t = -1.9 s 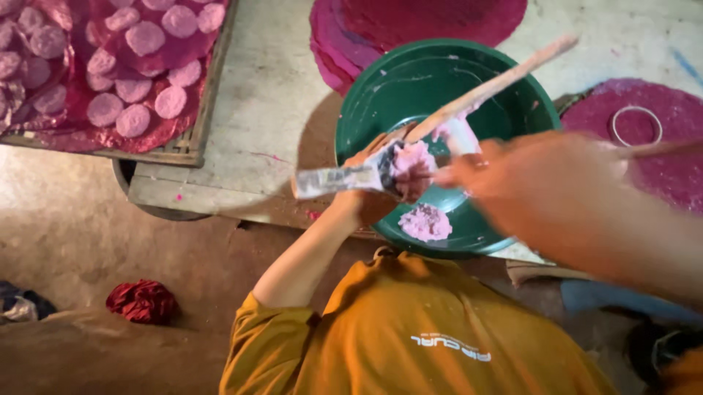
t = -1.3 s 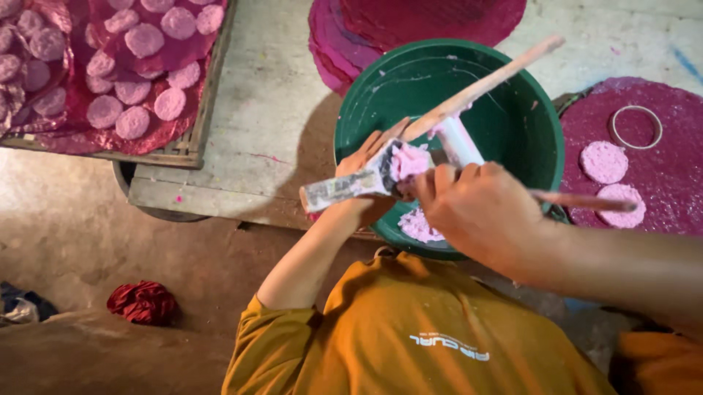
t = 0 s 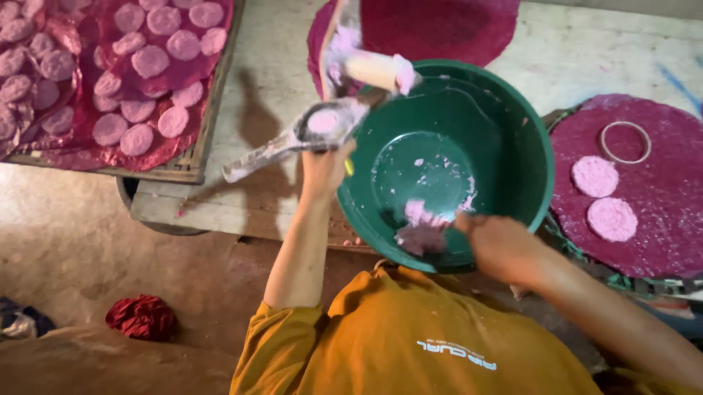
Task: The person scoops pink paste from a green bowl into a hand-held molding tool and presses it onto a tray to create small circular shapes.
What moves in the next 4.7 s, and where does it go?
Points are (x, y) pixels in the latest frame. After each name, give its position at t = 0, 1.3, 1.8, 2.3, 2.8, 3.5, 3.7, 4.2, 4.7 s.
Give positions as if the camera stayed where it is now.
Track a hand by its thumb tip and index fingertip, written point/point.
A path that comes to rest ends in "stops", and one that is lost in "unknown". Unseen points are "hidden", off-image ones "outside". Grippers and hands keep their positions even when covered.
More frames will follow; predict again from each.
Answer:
wooden dough press with brass tube: (330, 115) outside outside outside outside outside (691, 187) (685, 185) (656, 173)
green plastic bowl: (443, 165) (443, 165) (420, 162) (445, 154) stops
wooden spatula: (453, 222) (514, 216) stops
white ring mold: (625, 143) (625, 143) (625, 143) (625, 143) (631, 196) (659, 197) stops
round woven tray with magenta liner: (632, 192) (632, 192) (632, 192) (656, 229) outside stops
left hand: (357, 142)/(349, 122) (647, 268)/(656, 228) (490, 150)/(491, 126) (529, 209)/(514, 194) (600, 208)/(605, 197) (662, 131)/(691, 122) (616, 116)/(633, 113) (603, 120)/(616, 123) (597, 101)/(612, 109)
right hand: (487, 244)/(463, 215) outside outside outside outside outside/(702, 269) outside outside (699, 205)/(689, 244)

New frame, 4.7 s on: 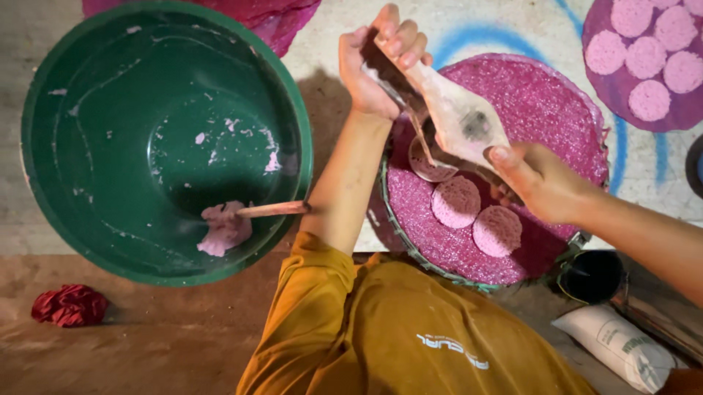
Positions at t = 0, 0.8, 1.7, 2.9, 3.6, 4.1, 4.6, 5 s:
wooden dough press with brass tube: (450, 118) (465, 108) (662, 173) (485, 107) (480, 96) outside (490, 376) (271, 275)
white ring mold: (433, 158) (433, 158) (452, 129) (461, 109) stops
left hand: (364, 32)/(384, 41) (384, 10)/(423, 16) (434, 160)/(450, 87) (411, 28)/(417, 49) (412, 8)/(416, 30) (537, 51)/outside (465, 359)/(470, 315) (301, 309)/(323, 264)
right hand: (497, 150)/(502, 188) (513, 146)/(502, 166) outside/(623, 182) (522, 119)/(532, 157) (520, 108)/(523, 137) (627, 67)/(627, 85) outside/(570, 320) (539, 269)/(551, 245)

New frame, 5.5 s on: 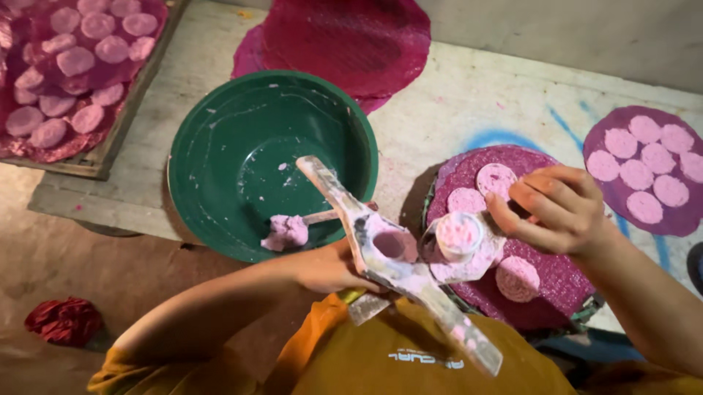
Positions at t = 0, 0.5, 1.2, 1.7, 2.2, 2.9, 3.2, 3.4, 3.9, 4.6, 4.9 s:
wooden dough press with brass tube: (401, 252) (395, 243) (377, 244) (354, 238) (262, 226) (268, 229) (279, 233) (281, 229) (265, 216) (288, 224) (252, 240)
wooden spatula: (322, 217) (322, 217) (322, 217) (322, 217) (374, 218) (372, 219) (374, 208) stops
white ring mold: (497, 181) (497, 181) (497, 181) (497, 181) (497, 181) (497, 181) (497, 181) (497, 181) (503, 191) (563, 196) (563, 196)
pink paste disc: (497, 181) (497, 181) (497, 181) (497, 181) (497, 181) (497, 181) (497, 181) (497, 181) (497, 181) (498, 182) (525, 186)
left hand: (378, 287)/(403, 250) (377, 286)/(392, 235) (365, 291)/(384, 247) (345, 274)/(357, 245) (278, 205)/(255, 181) (274, 205)/(241, 174) (282, 208)/(260, 182) (293, 203)/(271, 175) (308, 208)/(287, 185) (326, 228)/(305, 209) (308, 228)/(286, 211)
right hand: (504, 195)/(493, 202) (464, 259)/(476, 256) (431, 265)/(431, 261) (404, 232)/(405, 224) (424, 201)/(412, 191) (420, 207)/(401, 191) (481, 204)/(462, 196) (545, 207)/(542, 196) (497, 217)/(523, 166) (501, 199)/(490, 177) (529, 193)/(531, 180)

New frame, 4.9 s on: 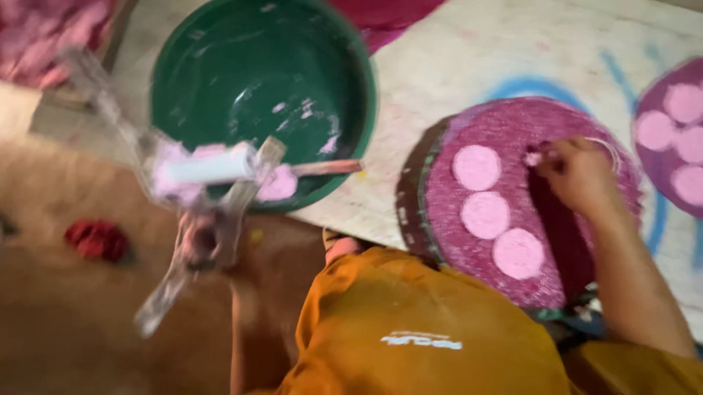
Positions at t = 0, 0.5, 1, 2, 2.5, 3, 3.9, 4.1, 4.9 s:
wooden dough press with brass tube: (200, 208) (255, 153) (210, 157) (209, 145) (152, 95) (172, 82) (212, 138) (204, 121) (220, 119)
wooden spatula: (324, 168) (330, 180) (333, 187) (316, 164) (288, 148) (301, 143) (317, 139) (267, 144) (322, 155)
pink paste disc: (535, 159) (190, 162) hidden hidden hidden hidden hidden hidden hidden
left hand: (268, 196)/(241, 176) (268, 163)/(247, 135) (217, 152)/(195, 135) (209, 142)/(208, 108) (179, 99)/(157, 71) (199, 93)/(176, 63) (234, 153)/(212, 102) (209, 133)/(212, 91) (237, 141)/(226, 91)
right hand: (545, 164)/(551, 148) (315, 187)/(247, 172) (339, 190)/(326, 182) (273, 184)/(245, 152) (301, 174)/(268, 137) (295, 159)/(285, 128) (238, 158)/(221, 141) (269, 167)/(256, 144) (236, 152)/(236, 137)

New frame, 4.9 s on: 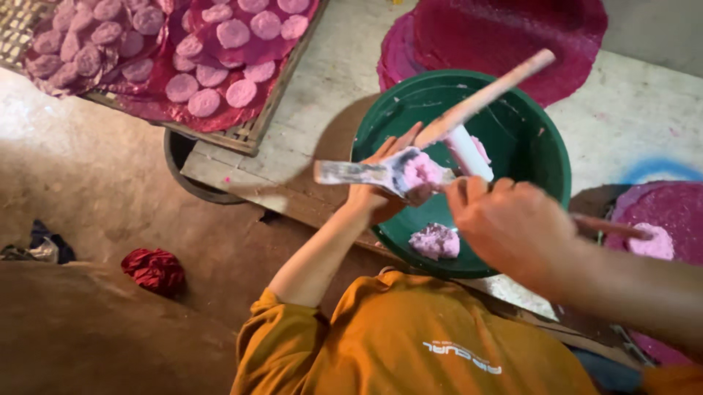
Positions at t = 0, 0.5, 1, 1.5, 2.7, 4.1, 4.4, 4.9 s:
wooden dough press with brass tube: (412, 170) (385, 137) (366, 117) (608, 283) outside outside outside outside
wooden spatula: (560, 219) (439, 200) (430, 217) (632, 255) stops
white ring mold: outside outside outside outside outside (646, 268) outside outside
left hand: (426, 192)/(425, 147) (405, 152)/(385, 114) (385, 137)/(345, 94) (520, 298)/(527, 269) (680, 239)/(674, 215) (617, 302)/(643, 284) (679, 205)/outside (638, 174)/(660, 182)
right hand: (483, 209)/(480, 194) (452, 220)/(444, 186) (448, 242)/(438, 211) outside outside outside outside/(686, 358) outside

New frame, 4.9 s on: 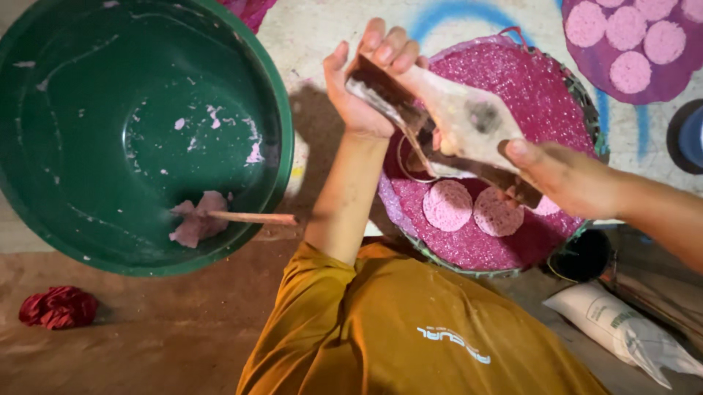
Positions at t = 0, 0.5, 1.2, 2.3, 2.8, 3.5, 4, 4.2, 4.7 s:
wooden dough press with brass tube: (456, 126) (467, 118) (453, 110) (624, 130) (560, 121) (438, 94) (432, 82) (441, 99) (485, 85)
white ring mold: (421, 158) (421, 158) (421, 158) (431, 146) (439, 107) (420, 125) stops
left hand: (341, 50)/(367, 51) (370, 41)/(389, 47) (368, 32)/(388, 42) (428, 176)/(434, 101) (468, 88)/(463, 30) (355, 21)/(365, 45) (353, 1)/(362, 28) (364, 24)/(370, 47) (413, 61)/(445, 86)
right hand: (514, 144)/(507, 193) (514, 139)/(524, 176) (506, 134)/(513, 179) (666, 182)/(584, 161) (598, 166)/(544, 177) (477, 104)/(497, 147) (469, 101)/(476, 111) (479, 108)/(486, 130) (529, 104)/(528, 128)

